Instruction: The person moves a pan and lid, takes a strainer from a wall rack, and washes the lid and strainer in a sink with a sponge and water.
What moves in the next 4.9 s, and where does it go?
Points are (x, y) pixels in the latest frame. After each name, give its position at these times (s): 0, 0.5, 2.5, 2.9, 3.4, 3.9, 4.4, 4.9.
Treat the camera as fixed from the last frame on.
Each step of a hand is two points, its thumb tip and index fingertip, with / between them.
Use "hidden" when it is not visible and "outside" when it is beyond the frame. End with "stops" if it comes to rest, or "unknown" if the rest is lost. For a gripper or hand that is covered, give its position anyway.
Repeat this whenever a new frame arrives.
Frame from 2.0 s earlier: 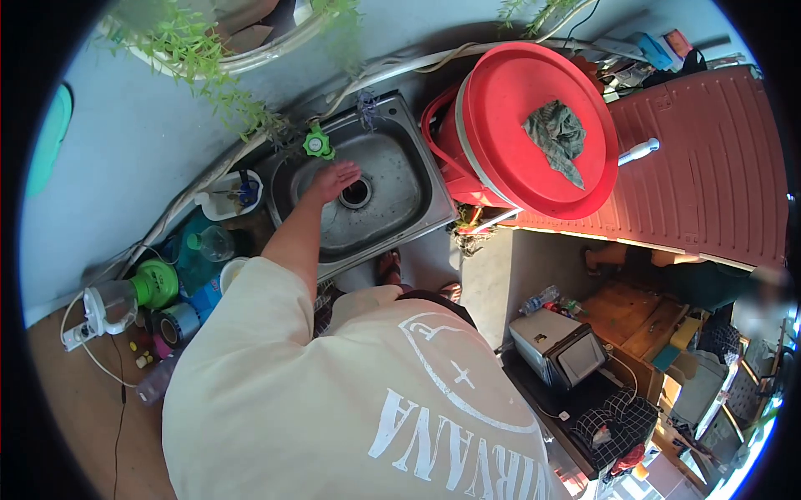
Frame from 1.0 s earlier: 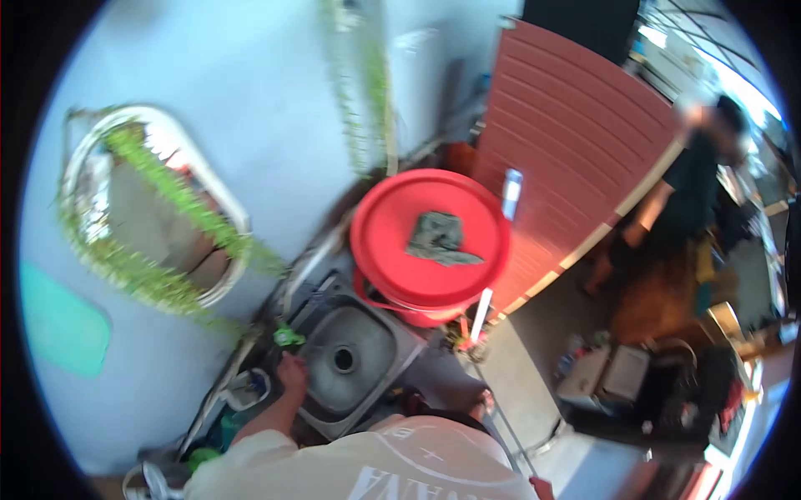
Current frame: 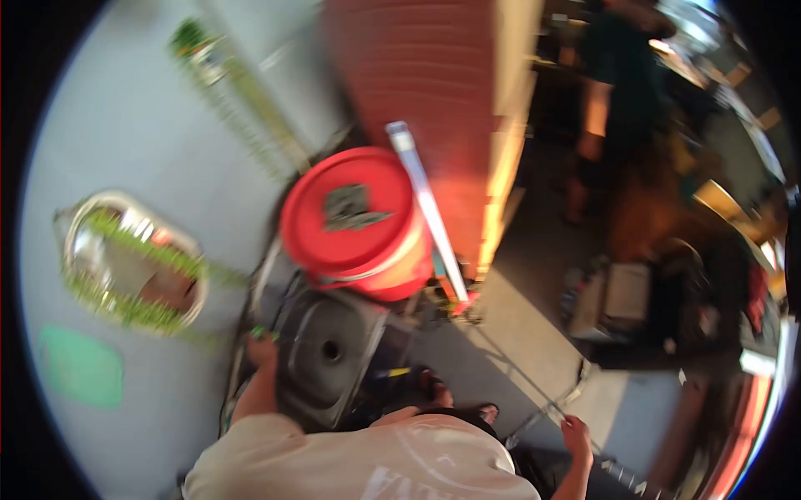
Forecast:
left hand: (263, 332)/(251, 331) (251, 326)/(251, 319) outside (504, 354)/(500, 343) (621, 353)/(619, 344) (601, 365)/(595, 359) (589, 361)/(580, 357) (563, 356)/(553, 355)
right hand: (564, 422)/(568, 417) (597, 455)/(597, 454) outside (509, 491)/(506, 492) (641, 461)/(637, 459) (629, 452)/(627, 450) (661, 414)/(656, 412) (652, 403)/(648, 399)

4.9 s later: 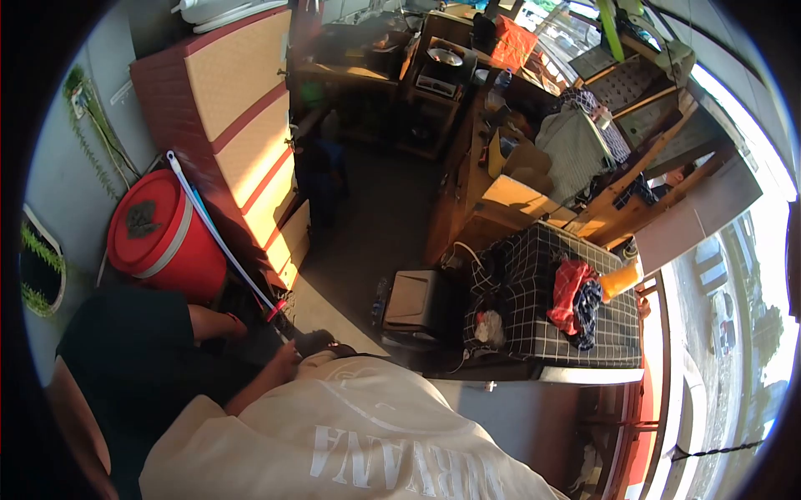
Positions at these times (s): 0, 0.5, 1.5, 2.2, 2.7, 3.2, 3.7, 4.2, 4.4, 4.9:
empty black wok: hidden hidden (342, 36) (342, 36) (342, 36) (342, 36) (341, 38) (369, 12) (405, 13) (443, 83)
left hand: (312, 356)/(307, 355) (311, 281)/(312, 280) (311, 171)/(308, 177) (350, 95)/(348, 99) (374, 98)/(370, 101) (348, 61)/(348, 63) (334, 44)/(335, 46) (355, 17)/(356, 19) (388, 13)/(389, 14) (422, 82)/(422, 86)
right hand: (444, 411)/(440, 407) (426, 319)/(424, 322) (446, 173)/(444, 177) (456, 113)/(455, 114) (458, 85)/(456, 87) (438, 79)/(437, 81) (418, 80)/(417, 83) (434, 61)/(433, 64) (443, 45)/(441, 47) (452, 96)/(449, 100)

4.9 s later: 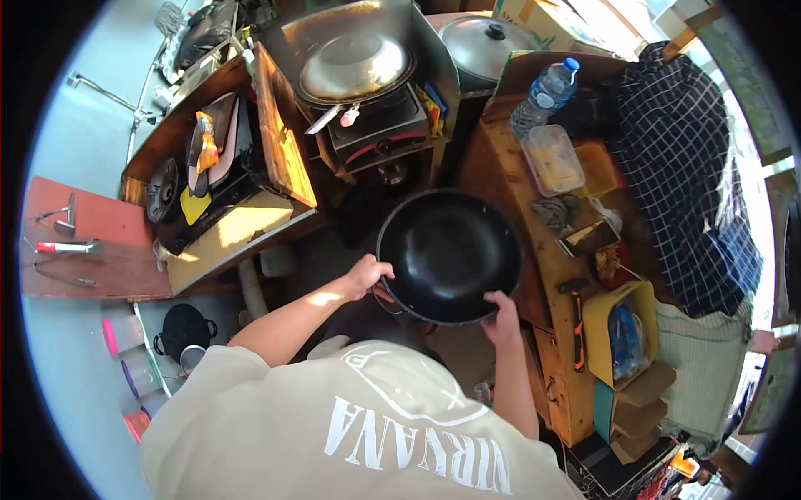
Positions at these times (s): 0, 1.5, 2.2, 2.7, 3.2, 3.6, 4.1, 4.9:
empty black wok: (449, 256) (420, 205) (413, 184) hidden hidden hidden hidden hidden
large domed steel lid: (355, 66) (355, 66) (355, 66) (355, 66) (355, 66) (355, 66) (355, 69) (336, 40)
black wok holding saucepan and spatula: (355, 92) (355, 92) (355, 92) (355, 92) (355, 92) (355, 92) (360, 91) (345, 55)
left hand: (393, 273)/(398, 275) (390, 185)/(390, 182) (393, 186)/(395, 182) (398, 190)/(401, 186) (400, 226)/(397, 223) (375, 226)/(382, 215) (340, 36)/(335, 27) outside
right hand: (493, 289)/(485, 280) (427, 210)/(435, 209) (415, 187)/(420, 184) (413, 189)/(413, 184) (416, 239)/(415, 237) (417, 189)/(413, 189) (389, 99)/(383, 96) (404, 55)/(389, 45)

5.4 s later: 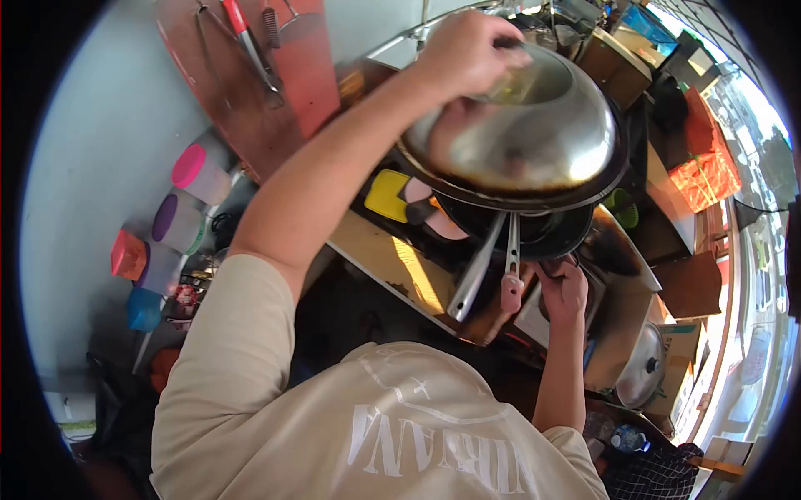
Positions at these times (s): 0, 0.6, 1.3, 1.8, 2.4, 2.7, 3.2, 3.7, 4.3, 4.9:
large domed steel lid: (511, 122) (217, 205) (230, 379) (257, 451) (277, 469) (279, 479) (284, 479) (283, 474) (275, 465) (278, 472)
black wok holding saucepan and spatula: (516, 219) (372, 119) (373, 123) (361, 133) stops
small metal hand grater: (270, 27) (270, 27) (270, 27) (270, 27) (270, 27) (270, 27) (270, 27) (273, 26) (256, 28) (238, 27)
round mesh strainer with metal handle: (300, 25) (300, 25) (300, 25) (300, 25) (300, 25) (286, 24) (277, 14) (229, 33) stops
left hand: (526, 61)/(515, 41) (166, 148)/(173, 135) (191, 392)/(179, 388) (246, 484)/(230, 487) (266, 495)/(251, 496) outside outside (266, 498)/(252, 499) (258, 492)/(245, 492) (261, 499)/outside
right hand: (556, 271)/(552, 242) (402, 170)/(401, 149) (396, 160)/(394, 152) (371, 191)/(363, 206) (325, 23)/(329, 42) (303, 20)/(313, 22) (291, 19)/(310, 7) (277, 24)/(288, 24) (270, 17)/(264, 25) (258, 18)/(260, 24)

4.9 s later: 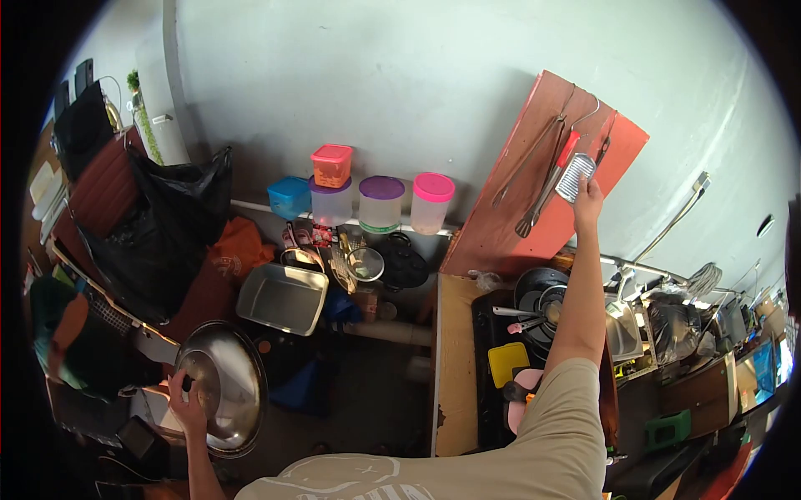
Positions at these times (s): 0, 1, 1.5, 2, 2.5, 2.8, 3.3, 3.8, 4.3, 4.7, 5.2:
large domed steel lid: (219, 389) (233, 397) (239, 396) (243, 387) (234, 390) (231, 393) (232, 396) (234, 400) (239, 398) stops
small metal hand grater: (576, 177) (538, 171) stops
round mesh strainer with metal handle: (595, 207) (595, 207) (591, 205) (592, 205) (585, 208) (579, 210) (570, 200) (567, 196) (566, 203) (567, 201) (571, 198)
left hand: (192, 386)/(184, 372) (202, 395)/(193, 382) (209, 393)/(202, 380) (215, 382)/(207, 367) (208, 384)/(200, 371) (205, 389)/(198, 376) (206, 392)/(197, 380) (209, 397)/(201, 383) (213, 396)/(205, 382) stops
right hand: (580, 176)/(576, 179) (566, 196)/(556, 208) (588, 208)/(581, 211) (589, 207)/(583, 209) (593, 208)/(586, 213) (584, 216)/(578, 219) (568, 209)/(571, 212) (583, 195)/(583, 201) (580, 205)/(576, 202) (585, 211)/(581, 204) (584, 238)/(576, 230)

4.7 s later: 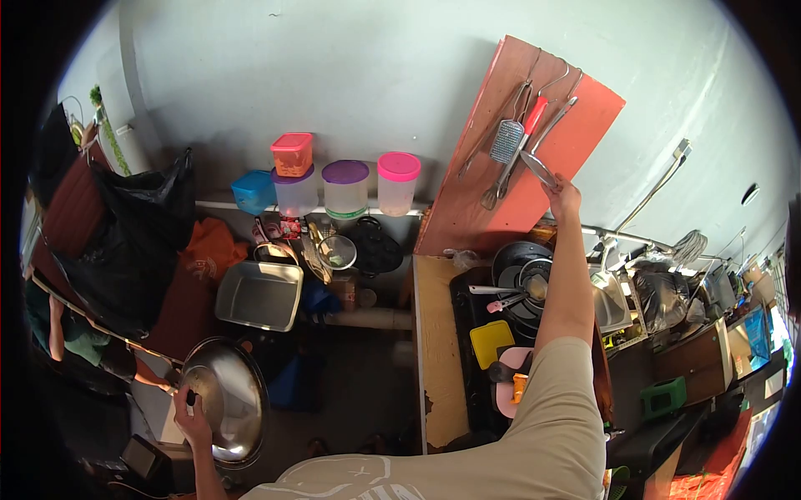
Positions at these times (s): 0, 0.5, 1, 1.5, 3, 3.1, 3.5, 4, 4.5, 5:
large domed steel lid: (223, 401) (220, 400) (209, 405) (178, 415) (182, 379) (183, 381) (183, 393) (169, 419) (138, 461) (119, 486)
round mesh strainer with metal handle: (539, 170) (544, 167) (544, 167) (544, 167) (588, 174) (593, 174) (608, 168) (558, 139) (186, 328) (125, 405)
left hand: (197, 400)/(188, 388) (195, 400)/(186, 388) (180, 406)/(171, 395) (155, 417)/(147, 408) (154, 383)/(145, 376) (155, 384)/(146, 377) (156, 400)/(147, 394) (151, 429)/(142, 426) (124, 473)/(120, 470) unknown
right hand: (560, 180)/(556, 174) (561, 209)/(552, 200) (475, 234)/(418, 265) (347, 284)/(306, 299) (596, 166)/(587, 181) (601, 164)/(591, 179) (615, 158)/(605, 174) (570, 129)/(551, 154) (192, 317)/(202, 326) (131, 394)/(137, 399)

